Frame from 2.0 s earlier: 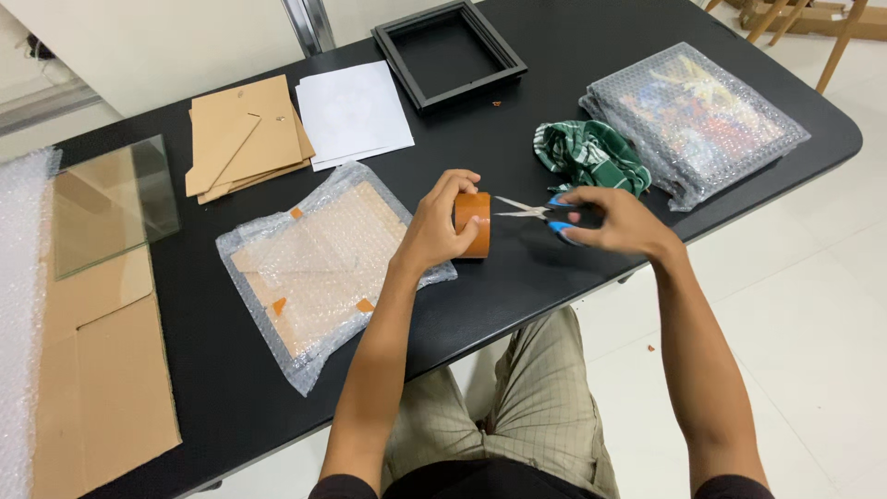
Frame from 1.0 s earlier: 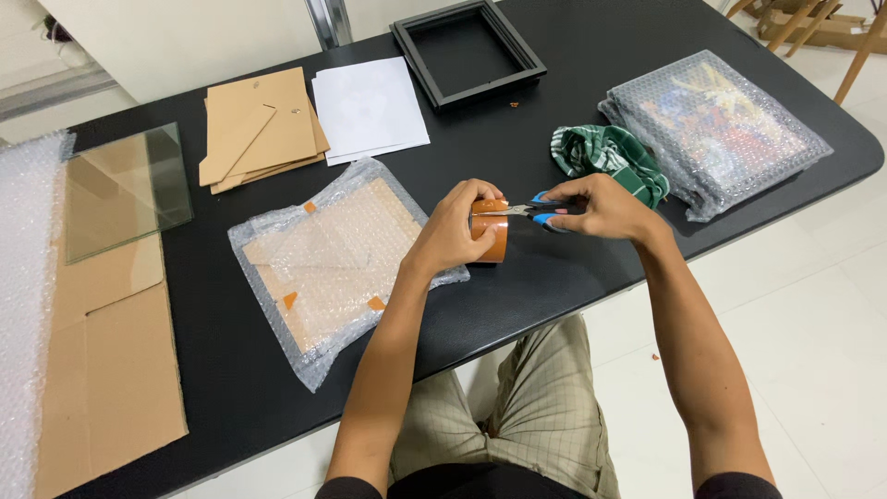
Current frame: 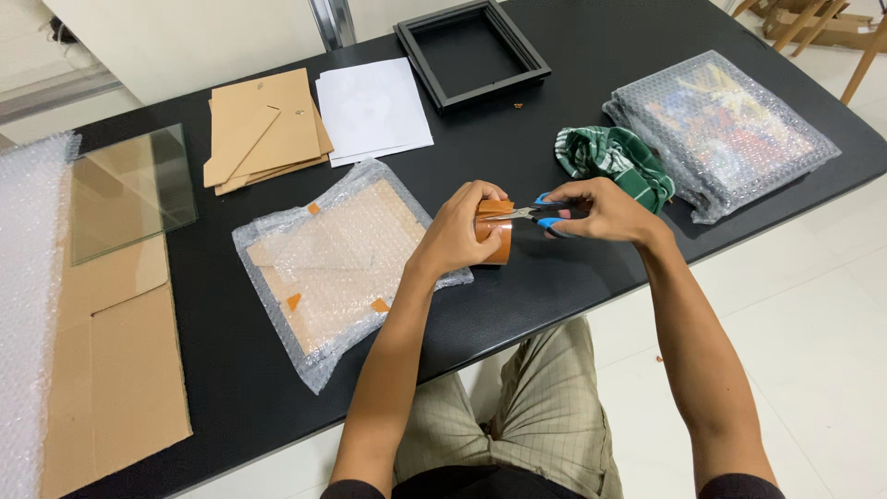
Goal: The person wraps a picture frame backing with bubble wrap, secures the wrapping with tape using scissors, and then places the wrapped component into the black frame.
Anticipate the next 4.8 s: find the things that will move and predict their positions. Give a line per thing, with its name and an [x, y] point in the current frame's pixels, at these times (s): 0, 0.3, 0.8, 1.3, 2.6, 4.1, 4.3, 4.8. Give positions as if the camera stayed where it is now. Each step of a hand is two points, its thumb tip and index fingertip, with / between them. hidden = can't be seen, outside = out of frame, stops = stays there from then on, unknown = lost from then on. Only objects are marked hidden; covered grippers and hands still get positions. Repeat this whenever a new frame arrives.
brown packing tape roll: [493, 233] [494, 233] [491, 230] [483, 223] [522, 222] stops
blue-handled scissors: [532, 212] [534, 214] [565, 204] [505, 222] [510, 290] [519, 273] stops
small brown tape piece: hidden hidden [488, 192] [455, 169] [476, 225] [490, 236] stops
left hand: [499, 236]/[496, 207] [499, 236]/[498, 206] [497, 232]/[488, 192] [490, 210]/[454, 167] [472, 231]/[472, 225] [488, 237]/[475, 215] stops
right hand: [551, 229]/[539, 206] [547, 230]/[536, 214] [577, 227]/[581, 201] [489, 237]/[496, 228] [506, 302]/[501, 318] [513, 281]/[519, 304] stops

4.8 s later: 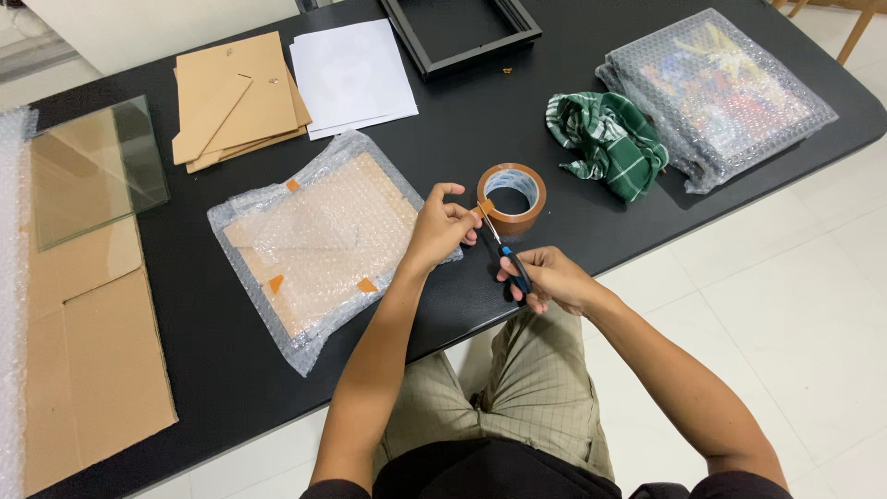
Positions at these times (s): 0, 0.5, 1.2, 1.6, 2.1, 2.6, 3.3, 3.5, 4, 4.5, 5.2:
blue-handled scissors: [506, 251] [507, 247] [504, 251] [505, 252] [506, 251] [509, 248] [507, 265] [539, 276] [571, 211] [569, 221] [569, 221]
small brown tape piece: [477, 212] [476, 213] [475, 214] [476, 214] [476, 215] [474, 215] [465, 185] [460, 176] [454, 209] [436, 220] [390, 224]
left hand: [474, 216]/[461, 193] [474, 217]/[462, 193] [473, 219]/[464, 192] [475, 220]/[464, 192] [474, 219]/[465, 190] [471, 219]/[464, 191] [483, 203]/[462, 159] [473, 189]/[453, 152] [435, 227]/[438, 184] [399, 260]/[392, 213] [255, 274]/[246, 260]
right hand: [497, 260]/[503, 281] [501, 258]/[506, 279] [498, 262]/[503, 281] [499, 262]/[503, 282] [498, 261]/[505, 282] [502, 258]/[507, 278] [500, 277]/[504, 291] [543, 292]/[543, 292] [567, 213]/[575, 207] [441, 211]/[437, 213] [390, 226]/[399, 186]

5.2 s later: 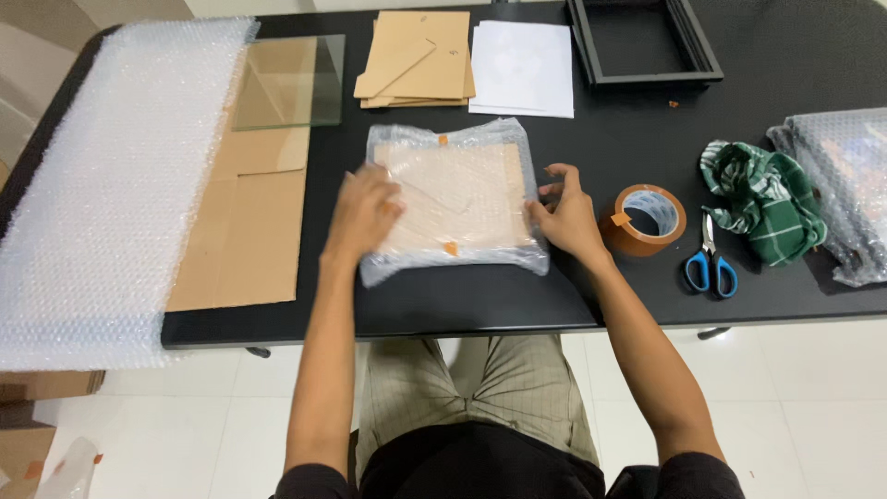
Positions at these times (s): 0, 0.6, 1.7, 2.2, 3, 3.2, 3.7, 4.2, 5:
small brown tape piece: [529, 204] [534, 222] [541, 247] [529, 242] [538, 235] [537, 244] [540, 247] [537, 249] [536, 238]
left hand: [401, 205]/[399, 191] [515, 268]/[507, 254] [518, 247]/[511, 250] [517, 246]/[515, 250] [520, 246]/[523, 237] [522, 248]/[518, 248] [522, 246]/[521, 246] [520, 252]/[511, 245] [519, 243]/[517, 242]
right hand: [530, 205]/[551, 172] [529, 260]/[525, 235] [538, 247]/[532, 246] [531, 249]/[525, 245] [533, 246]/[528, 241] [532, 247]/[532, 229] [538, 253]/[542, 247] [535, 246]/[533, 246] [536, 238]/[532, 239]

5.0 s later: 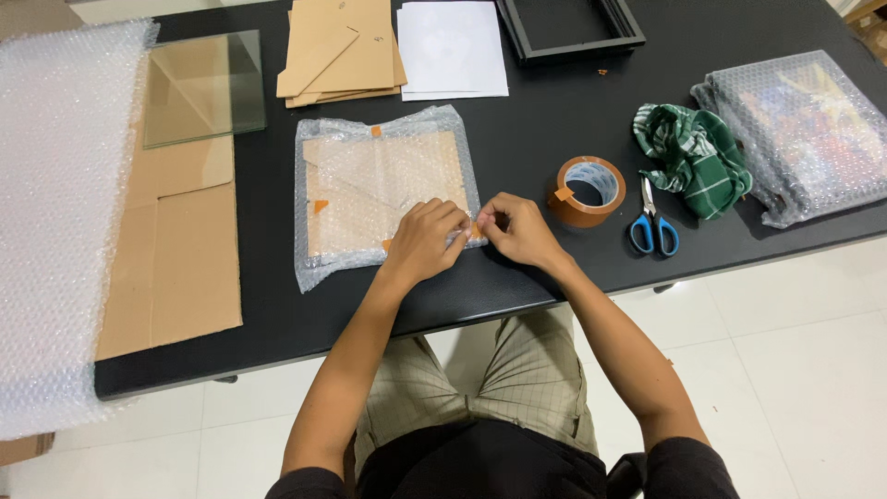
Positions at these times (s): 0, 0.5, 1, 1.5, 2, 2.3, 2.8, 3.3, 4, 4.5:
bubble-wrapped frame backing: [385, 193] [385, 193] [385, 193] [385, 193] [391, 196] [404, 210] [406, 208] [406, 208] [398, 207] [401, 229]
small brown tape piece: [475, 229] [475, 226] [474, 225] [477, 226] [507, 253] stops
small brown tape piece: [563, 194] [563, 194] [563, 194] [563, 194] [563, 194] [563, 194] [565, 193] [498, 206] [474, 152] [459, 121]
left hand: [468, 231]/[465, 230] [470, 233]/[466, 229] [469, 237]/[463, 225] [471, 233]/[464, 229] [411, 211]/[408, 195] [431, 209]/[426, 183] [435, 207]/[427, 180] [467, 195]/[479, 209] [454, 211]/[432, 178] [424, 135]/[413, 125]
right hand: [484, 223]/[480, 225] [478, 223]/[489, 209] [480, 222]/[483, 209] [478, 221]/[481, 204] [496, 217]/[504, 183] [497, 222]/[501, 214] [570, 199]/[571, 201] [507, 209]/[505, 220] [482, 152]/[477, 138] [466, 126]/[464, 101]

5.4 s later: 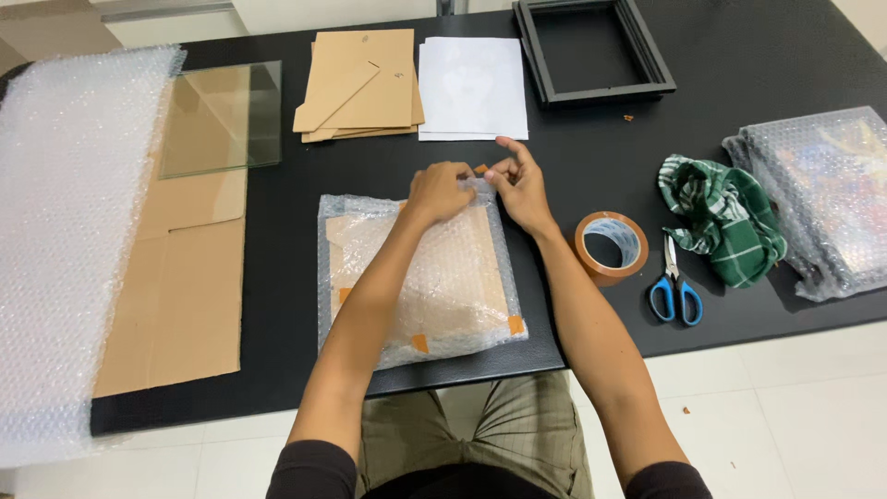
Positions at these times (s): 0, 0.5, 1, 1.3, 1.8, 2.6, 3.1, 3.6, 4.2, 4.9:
small brown tape piece: [481, 169] [492, 174] [491, 181] [490, 186] [490, 199] [500, 174] [490, 199] [494, 200] hidden hidden
left hand: [478, 188]/[473, 177] [481, 199]/[484, 183] [486, 210]/[485, 203] [486, 210]/[484, 204] [485, 209]/[481, 205] [485, 210]/[483, 209] [485, 210]/[482, 204] [474, 209]/[486, 205] [421, 220]/[426, 187] [375, 229]/[372, 198]
right hand: [487, 172]/[497, 137] [490, 170]/[488, 166] [502, 179]/[496, 177] [493, 181]/[488, 183] [496, 198]/[490, 197] [504, 173]/[500, 172] [497, 201]/[492, 201] [502, 221]/[494, 216] [478, 217]/[483, 172] [442, 221]/[444, 195]

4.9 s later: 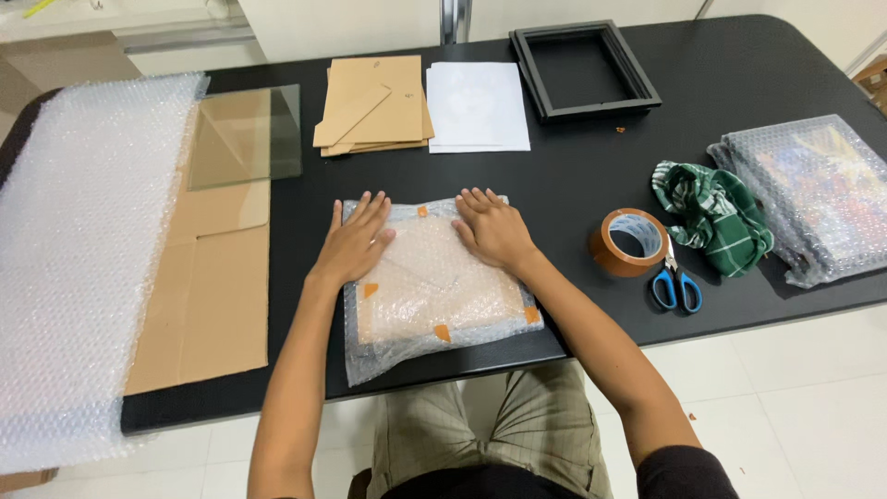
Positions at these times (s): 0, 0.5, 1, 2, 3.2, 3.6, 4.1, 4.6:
brown packing tape roll: [629, 243] [629, 243] [629, 243] [636, 253] [645, 254] [643, 255] [650, 272] [653, 269]
bubble-wrapped frame backing: [438, 279] [438, 279] [472, 266] stops
left hand: [393, 229]/[389, 202] [358, 218]/[347, 198] [404, 223]/[403, 201] [642, 266]/[639, 252] [644, 255]/[644, 252] [640, 249]/[639, 250] [663, 265]/[653, 264] [666, 271]/[666, 248]
right hand: [455, 221]/[456, 199] [488, 248]/[517, 237] [540, 217]/[548, 192] [633, 276]/[646, 265] [651, 278]/[680, 251] [652, 279]/[680, 251] [670, 270]/[671, 267] [665, 265]/[677, 267]

